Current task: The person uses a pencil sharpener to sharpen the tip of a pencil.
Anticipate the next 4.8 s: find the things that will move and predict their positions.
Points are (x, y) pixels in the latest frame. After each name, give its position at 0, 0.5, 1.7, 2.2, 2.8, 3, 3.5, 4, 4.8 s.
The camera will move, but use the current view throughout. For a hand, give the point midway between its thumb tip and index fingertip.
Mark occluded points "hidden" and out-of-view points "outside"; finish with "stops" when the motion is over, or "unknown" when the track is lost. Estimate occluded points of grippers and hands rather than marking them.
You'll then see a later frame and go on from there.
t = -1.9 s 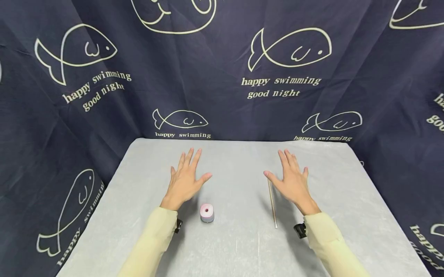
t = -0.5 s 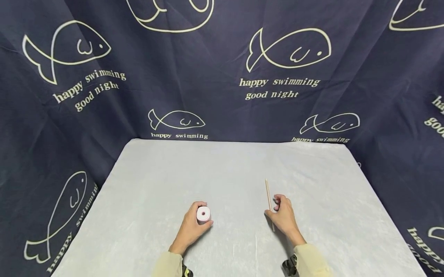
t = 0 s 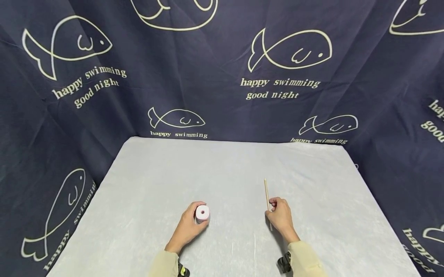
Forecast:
blue and pink pencil sharpener: (202, 214) (204, 211) (206, 184) (208, 183) (213, 185) (215, 188) (220, 191) (221, 192) (221, 198)
yellow pencil: (268, 204) (268, 203) (266, 192) (264, 189) (258, 188) (258, 189) (256, 191) (258, 193) (252, 201)
left hand: (211, 214) (211, 211) (211, 184) (213, 183) (219, 185) (222, 187) (226, 190) (230, 194) (229, 199)
right hand: (274, 208) (275, 209) (275, 198) (274, 194) (270, 190) (269, 190) (263, 192) (261, 192) (252, 203)

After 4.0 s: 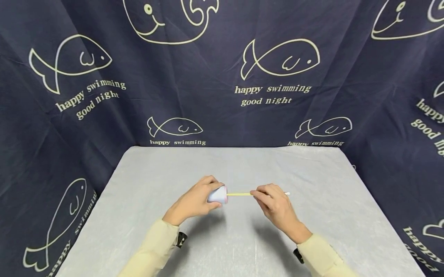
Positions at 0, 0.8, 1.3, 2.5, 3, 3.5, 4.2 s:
blue and pink pencil sharpener: (218, 195) (218, 201) (213, 194) (214, 198) (211, 202) (216, 203) (219, 203)
yellow pencil: (253, 194) (248, 202) (243, 197) (246, 198) (244, 201) (247, 205) (249, 205)
right hand: (257, 193) (248, 205) (250, 197) (250, 197) (256, 198) (252, 205) (254, 206)

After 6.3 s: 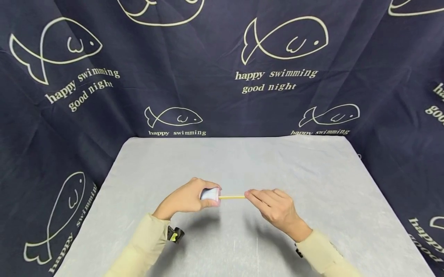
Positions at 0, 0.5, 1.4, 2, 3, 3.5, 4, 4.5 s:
blue and pink pencil sharpener: (211, 196) (221, 198) (217, 199) (221, 196) (220, 203) (213, 201) (212, 202) (220, 206)
yellow pencil: (243, 197) (251, 198) (247, 200) (250, 197) (250, 205) (245, 203) (244, 206) (251, 208)
left hand: (225, 201) (231, 197) (230, 202) (231, 196) (231, 205) (224, 202) (225, 207) (234, 207)
right hand: (253, 195) (254, 199) (252, 199) (254, 199) (253, 207) (251, 205) (251, 206) (254, 211)

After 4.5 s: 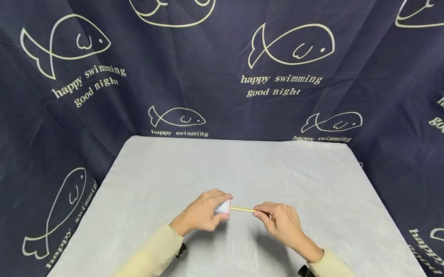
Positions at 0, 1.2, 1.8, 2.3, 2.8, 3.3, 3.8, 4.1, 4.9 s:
blue and pink pencil sharpener: (222, 208) (212, 205) (220, 221) (220, 201) (220, 201) (223, 205) (217, 205) (219, 209) (214, 205)
yellow pencil: (253, 211) (245, 208) (249, 222) (251, 205) (251, 205) (251, 206) (250, 207) (251, 211) (247, 208)
left hand: (235, 210) (227, 210) (232, 219) (231, 203) (232, 205) (234, 203) (231, 207) (232, 210) (227, 208)
right hand: (256, 215) (257, 208) (255, 225) (259, 206) stops

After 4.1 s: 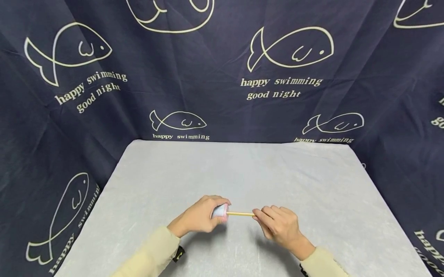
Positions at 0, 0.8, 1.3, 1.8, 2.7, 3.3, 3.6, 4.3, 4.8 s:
blue and pink pencil sharpener: (220, 212) (215, 208) (221, 215) (220, 214) (218, 213) (222, 213) (217, 204) (219, 213) (214, 205)
yellow pencil: (252, 215) (248, 211) (252, 216) (249, 216) (250, 217) (249, 215) (248, 202) (250, 215) (247, 206)
left hand: (233, 214) (228, 211) (234, 216) (232, 212) (232, 217) (229, 212) (228, 204) (232, 216) (227, 208)
right hand: (257, 214) (258, 211) (255, 219) (252, 220) (258, 216) (252, 219) (256, 203) (255, 218) (255, 205)

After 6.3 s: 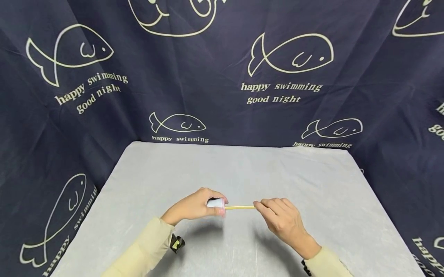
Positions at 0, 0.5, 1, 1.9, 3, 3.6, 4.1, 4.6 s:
blue and pink pencil sharpener: (216, 205) (219, 212) (222, 212) (224, 214) (220, 213) (222, 210) (215, 202) (219, 210)
yellow pencil: (250, 207) (253, 215) (253, 213) (253, 215) (252, 216) (252, 212) (249, 205) (252, 214)
right hand: (262, 206) (261, 214) (258, 215) (257, 217) (259, 215) (255, 214) (262, 203) (259, 214)

